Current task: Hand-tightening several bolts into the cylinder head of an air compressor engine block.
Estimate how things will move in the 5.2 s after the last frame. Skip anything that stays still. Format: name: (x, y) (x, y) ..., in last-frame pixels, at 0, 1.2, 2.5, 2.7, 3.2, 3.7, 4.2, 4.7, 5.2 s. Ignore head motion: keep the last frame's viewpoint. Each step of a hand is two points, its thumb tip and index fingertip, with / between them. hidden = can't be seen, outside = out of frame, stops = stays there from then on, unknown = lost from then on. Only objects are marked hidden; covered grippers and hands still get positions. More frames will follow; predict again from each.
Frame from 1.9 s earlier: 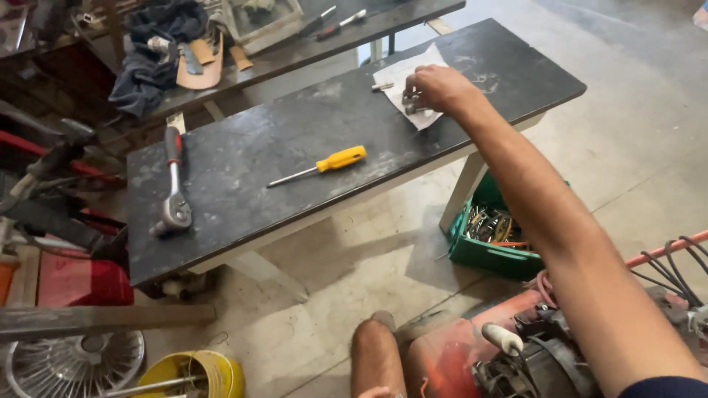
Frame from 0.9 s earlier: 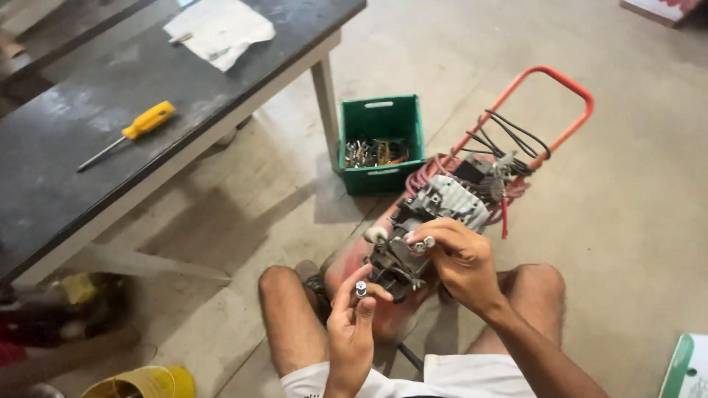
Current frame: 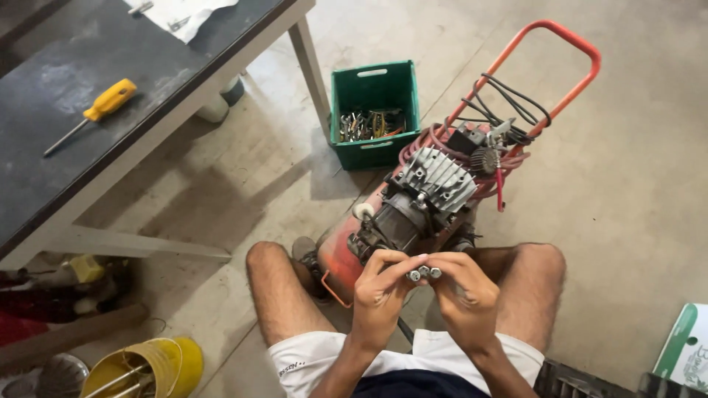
long steel bolt: (414, 275) (435, 138) (427, 140) (441, 140) (443, 147) stops
long steel bolt: (425, 271) (493, 235) (489, 241) (492, 243) (494, 246) (495, 245) (463, 231) (430, 161) (424, 149)
long steel bolt: (435, 273) (507, 238) (502, 245) (504, 247) (507, 250) (508, 248) (471, 234) (482, 255) (492, 262)
left hand: (419, 279)/(427, 258) (439, 145)/(437, 134) (429, 149)/(430, 139) (443, 150)/(444, 137) (449, 159)/(447, 147) (444, 167)/(437, 130) (455, 252)/(462, 227) (432, 170)/(431, 150) (429, 160)/(422, 136)
right hand: (433, 283)/(426, 262) (490, 245)/(494, 231) (487, 252)/(489, 236) (489, 254)/(491, 239) (491, 257)/(495, 241) (492, 254)/(494, 238) (459, 250)/(461, 234) (477, 257)/(479, 239) (486, 263)/(489, 247)

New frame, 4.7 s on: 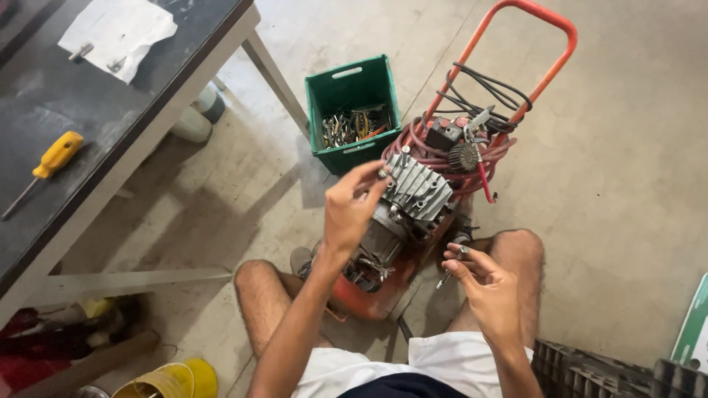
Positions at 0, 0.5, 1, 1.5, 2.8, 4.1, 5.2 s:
long steel bolt: (383, 175) (378, 160) (376, 152) (379, 169) (120, 57) (116, 87) (107, 91)
long steel bolt: (454, 263) (465, 269) (462, 271) (466, 275) (469, 272) (464, 274) (443, 273)
left hand: (388, 183)/(383, 162) (386, 171)/(374, 146) (382, 161)/(373, 141) (394, 170)/(391, 156) (125, 57)/(126, 64) (106, 109)/(107, 108) (309, 163)/(310, 160)
right hand: (449, 266)/(451, 246) (459, 271)/(462, 252) (458, 272)/(460, 253) (460, 276)/(463, 257) (468, 274)/(470, 266) (463, 277)/(466, 264) (441, 272)/(443, 260)

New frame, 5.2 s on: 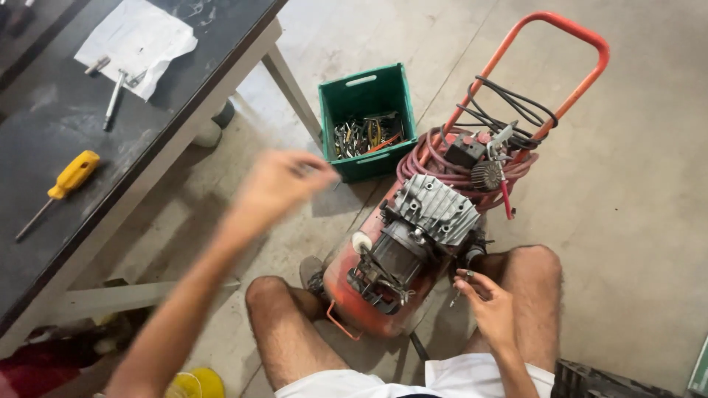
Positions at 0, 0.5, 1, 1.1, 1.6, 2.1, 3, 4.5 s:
long steel bolt: (421, 179) (425, 182) (423, 179) (423, 178) (421, 176) hidden hidden (119, 92)
left hand: (331, 179)/(331, 175) (416, 187)/(408, 185) (409, 176)/(405, 167) (410, 178)/(406, 168) (411, 174)/(404, 168) (414, 179)/(409, 166) (418, 182)/(411, 182) (128, 100)/(135, 107)

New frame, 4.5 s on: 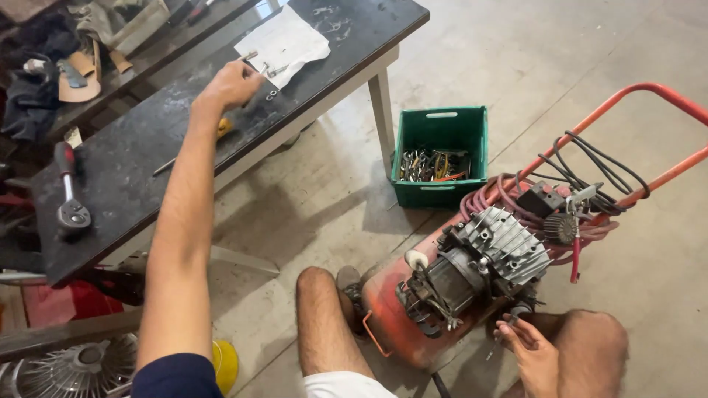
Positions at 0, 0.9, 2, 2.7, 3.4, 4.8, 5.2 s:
long steel bolt: (250, 73) (213, 103) (213, 103) (202, 69) (349, 188) (219, 91) (193, 91)
long steel bolt: (502, 335) (499, 335) (348, 176) (261, 113) (235, 89) stops
long steel bolt: (277, 71) (277, 71) (277, 71) (277, 71) (277, 71) (270, 46) (360, 210)
left hand: (254, 81)/(255, 88) (205, 86)/(191, 69) (250, 131)/(245, 119) (212, 68)/(207, 64) (363, 187)/(355, 181) (223, 94)/(209, 81) (348, 200)/(331, 185)
right hand: (507, 331)/(508, 320) (507, 329)/(500, 310) (359, 171)/(354, 168) (289, 112)/(258, 104) (363, 225)/(355, 197) (286, 25)/(266, 35) (353, 213)/(352, 209)

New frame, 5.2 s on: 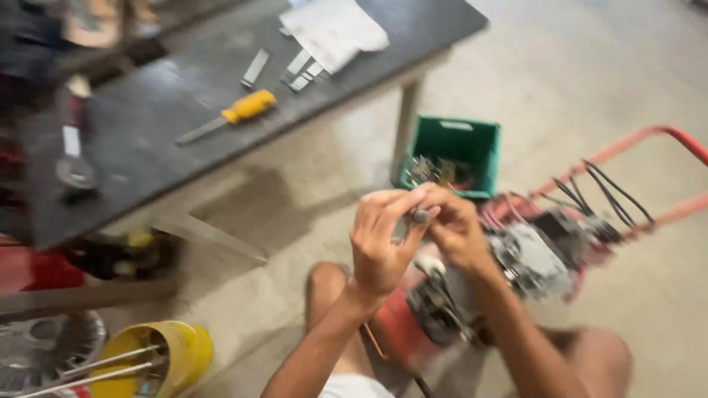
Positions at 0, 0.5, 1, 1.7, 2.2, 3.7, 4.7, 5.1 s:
long steel bolt: (420, 216) (523, 327) (554, 356) (604, 289) (594, 252) (567, 251) (555, 249) (554, 247)
left hand: (436, 207)/(425, 189) (539, 336)/(524, 330) (564, 363)/(558, 352) (547, 331)/(530, 288) (546, 280)/(523, 213) (553, 272)/(519, 209) stops
right hand: (415, 218)/(416, 214) (505, 326)/(508, 318) (528, 354)/(540, 345) (611, 282)/(629, 281) (599, 248)/(612, 244) (563, 258)/(565, 240) (560, 256)/(564, 251) (555, 252)/(563, 249)

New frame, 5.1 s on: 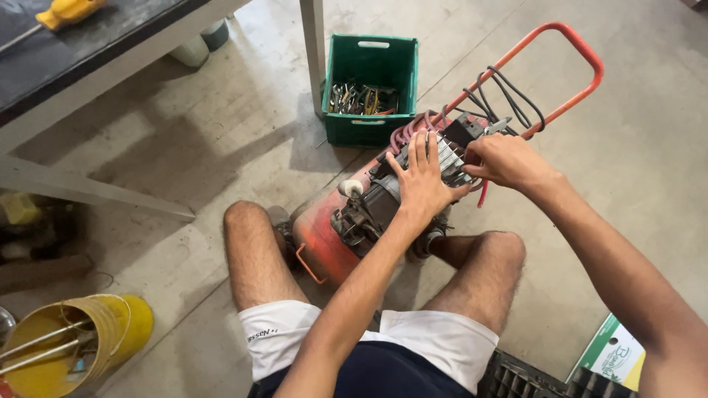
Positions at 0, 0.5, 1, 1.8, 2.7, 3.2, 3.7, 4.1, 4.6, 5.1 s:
right hand: (469, 168)/(477, 164) (465, 168)/(476, 164) (461, 167)/(468, 161) (462, 162)/(482, 164) (466, 164)/(478, 171) (461, 168)/(470, 175) (464, 170)/(471, 170) (463, 170)/(470, 175) stops

